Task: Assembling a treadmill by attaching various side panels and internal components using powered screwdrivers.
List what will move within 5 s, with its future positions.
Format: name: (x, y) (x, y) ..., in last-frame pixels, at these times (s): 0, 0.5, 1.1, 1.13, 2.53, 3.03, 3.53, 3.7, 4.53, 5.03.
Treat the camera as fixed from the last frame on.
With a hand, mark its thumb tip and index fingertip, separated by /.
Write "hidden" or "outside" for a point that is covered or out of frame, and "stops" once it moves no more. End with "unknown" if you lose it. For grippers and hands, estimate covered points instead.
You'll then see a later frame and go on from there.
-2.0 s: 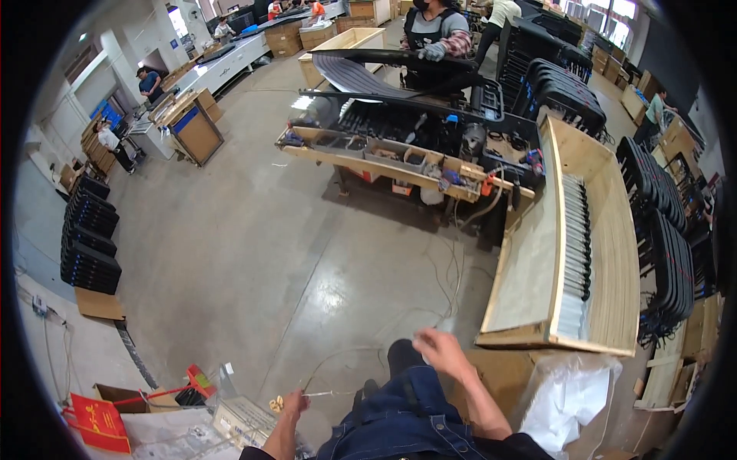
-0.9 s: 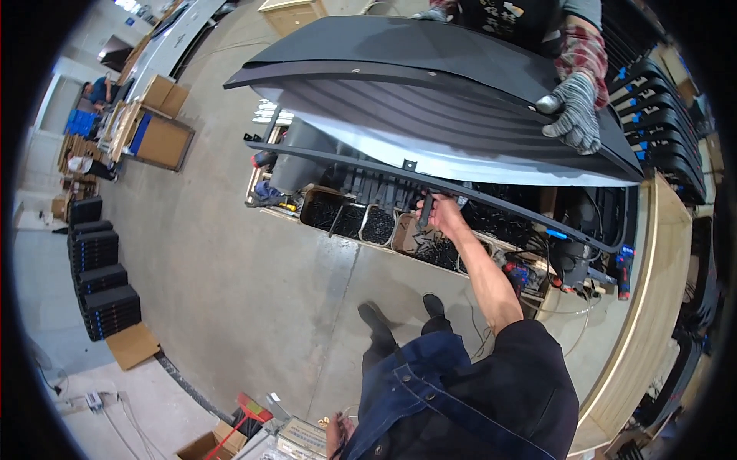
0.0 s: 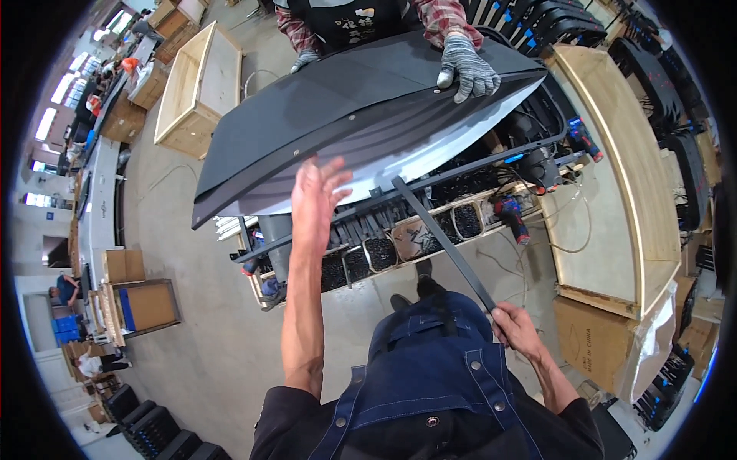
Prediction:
long black metal bar: (444, 243) (376, 146) (351, 106) (350, 110) (369, 156) (357, 146) (436, 199) (491, 228) (523, 178) (495, 226)
treadmill deck board with black belt: (363, 127) (366, 103) (354, 86) (354, 88) (356, 114) (353, 112) (366, 119) (378, 131) (361, 126) (361, 126)
left hand: (312, 168)/(323, 156) (275, 121)/(300, 126) (268, 99)/(290, 102) (270, 101)/(292, 104) (307, 140)/(321, 146) (298, 125)/(312, 130) (319, 159)/(338, 167) (330, 171)/(349, 180) (450, 142)/(456, 143) (469, 137)/(470, 145)
right hand: (496, 312)/(489, 319) (394, 191)/(395, 173) (360, 146)/(362, 133) (361, 147)/(363, 134) (372, 163)/(373, 165) (357, 168)/(365, 160) (465, 244)/(458, 233) (525, 310)/(515, 295) (528, 271)/(508, 257) (513, 303)/(500, 298)

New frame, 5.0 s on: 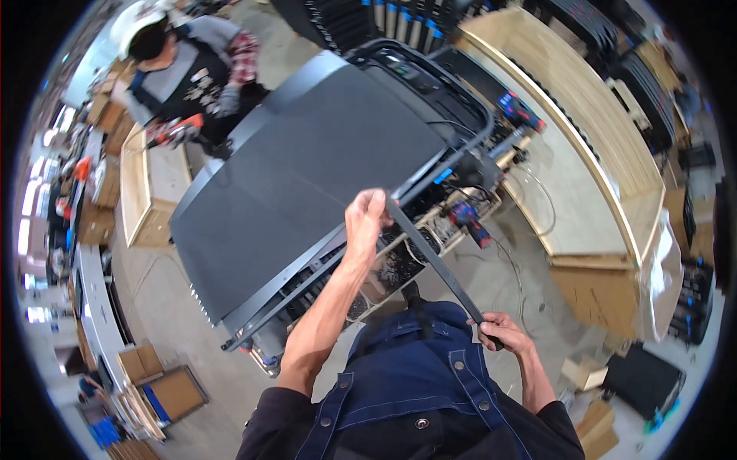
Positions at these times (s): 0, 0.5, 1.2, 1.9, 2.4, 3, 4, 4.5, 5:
long black metal bar: (438, 264) (463, 257) (325, 252) (251, 291) (304, 301) (320, 308) (288, 358) (316, 348) (301, 357)
left hand: (381, 190)/(389, 193) (435, 199)/(448, 194) (305, 246)/(307, 227) (286, 285)/(288, 277) (221, 302)/(224, 285) (245, 303)/(248, 293) (285, 310)/(269, 292) (315, 307)/(312, 287) (275, 306)/(285, 292)
right hand: (482, 327)/(471, 323) (491, 334)/(490, 325) (449, 271)/(434, 271) (352, 284)/(353, 291) (429, 296)/(426, 302) (433, 302)/(437, 321) (282, 307)/(273, 288) (323, 293)/(305, 284) (339, 264)/(332, 267)

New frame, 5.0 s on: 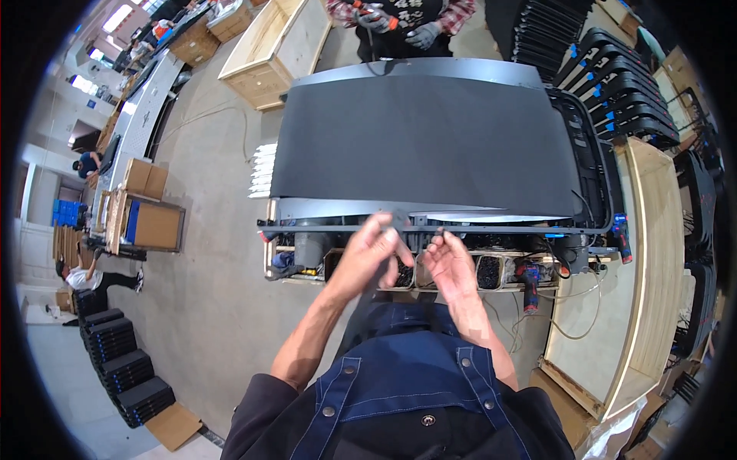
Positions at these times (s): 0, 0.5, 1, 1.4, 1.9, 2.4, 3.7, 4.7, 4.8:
long black metal bar: (371, 290) (252, 253) (270, 266) (278, 265) (294, 258) (297, 246) (372, 272) (397, 258) (391, 256)
left hand: (392, 227)/(401, 221) (131, 190)/(138, 174) (154, 227)/(158, 220) (171, 226)/(171, 209) (199, 210)/(196, 197) (198, 185)/(200, 175) (387, 250)/(391, 252) (413, 258)/(412, 257) (407, 251)/(406, 251)
right hand: (448, 233)/(439, 231) (406, 287)/(404, 285) (388, 288)/(384, 280) (386, 295)/(384, 288) (390, 300)/(388, 293) (402, 295)/(395, 290) (446, 259)/(437, 261) (421, 253)/(419, 240) (422, 239)/(420, 230)

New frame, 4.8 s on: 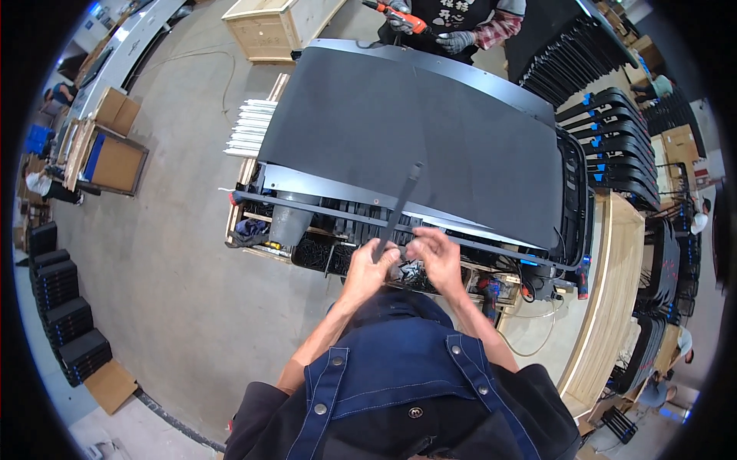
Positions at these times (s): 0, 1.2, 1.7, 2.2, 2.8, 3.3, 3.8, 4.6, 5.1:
long black metal bar: (379, 253) (345, 257) (346, 263) (348, 255) (341, 251) (353, 254) (363, 255) (357, 264) (357, 268)
left hand: (397, 252)/(394, 251) (363, 254)/(364, 254) (363, 259)/(365, 257) (367, 258)/(370, 257) (363, 253)/(366, 250) (367, 260)/(368, 248) (371, 263)/(367, 250) (370, 269)/(365, 258) (369, 272)/(365, 261)
right hand: (414, 243)/(413, 232) (425, 216)/(423, 214) (418, 221)/(418, 217) (419, 223)/(419, 217) (388, 244)/(387, 239) (390, 245)/(388, 246) (442, 198)/(440, 192) (434, 206)/(434, 198) (435, 206)/(433, 200)

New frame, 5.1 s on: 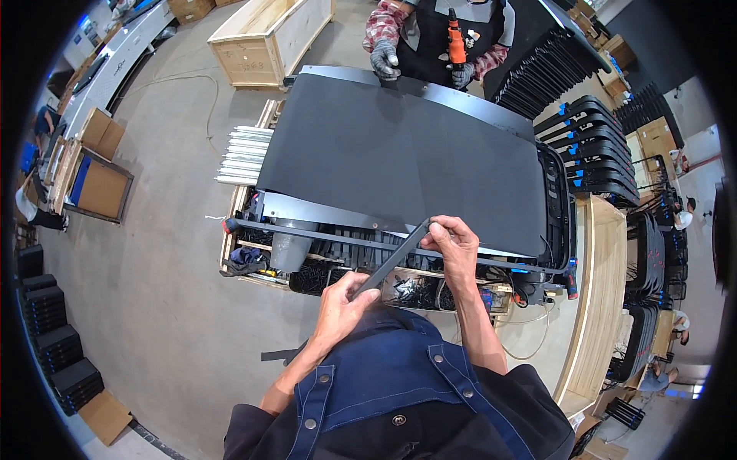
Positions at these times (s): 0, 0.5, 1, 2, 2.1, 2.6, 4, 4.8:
long black metal bar: (364, 290) (364, 292) (376, 289) (383, 295) (384, 298) (383, 301) (373, 298) (369, 293)
left hand: (375, 293)/(370, 283) (375, 295)/(371, 284) (373, 289)/(385, 292) (378, 292)/(393, 299) (380, 295)/(393, 303) (381, 299)/(392, 308) (367, 290)/(384, 304) (364, 282)/(382, 296)
right hand: (434, 226)/(432, 221) (431, 229)/(428, 221) (445, 229)/(439, 223) (438, 236)/(435, 222) (437, 236)/(432, 224) (431, 239)/(429, 231) (416, 232)/(413, 220) (417, 221)/(410, 210)

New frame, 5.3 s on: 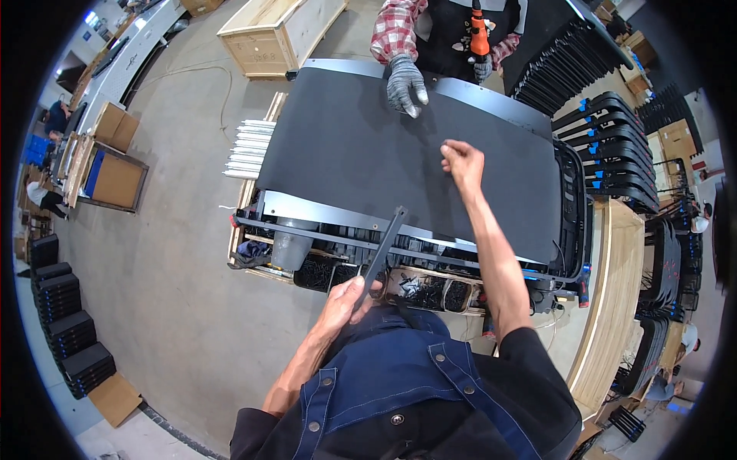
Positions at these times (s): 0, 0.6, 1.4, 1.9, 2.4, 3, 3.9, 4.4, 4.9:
long black metal bar: (365, 287) (371, 241) (499, 250) (460, 262) (451, 304) (460, 228) (449, 177) (448, 176) (452, 184)
treadmill deck board with black belt: (411, 159) (411, 159) (433, 160) (449, 164) (468, 168) (488, 178) (482, 157) (483, 156) (484, 163)
left hand: (359, 277)/(376, 287) (366, 238)/(370, 232) (347, 203)/(349, 206) (359, 200)/(361, 202) (373, 194)/(374, 194) (386, 133)/(383, 131) (395, 100)/(399, 105) (395, 98)/(397, 101) (402, 103)/(402, 105)
right hand: (444, 150)/(444, 146) (414, 321)/(416, 314) (486, 323)/(476, 332) (476, 338)/(471, 351) (477, 368)/(474, 380) (454, 275)/(452, 262) (430, 217)/(438, 200) (426, 221)/(436, 203) (434, 221)/(444, 203)

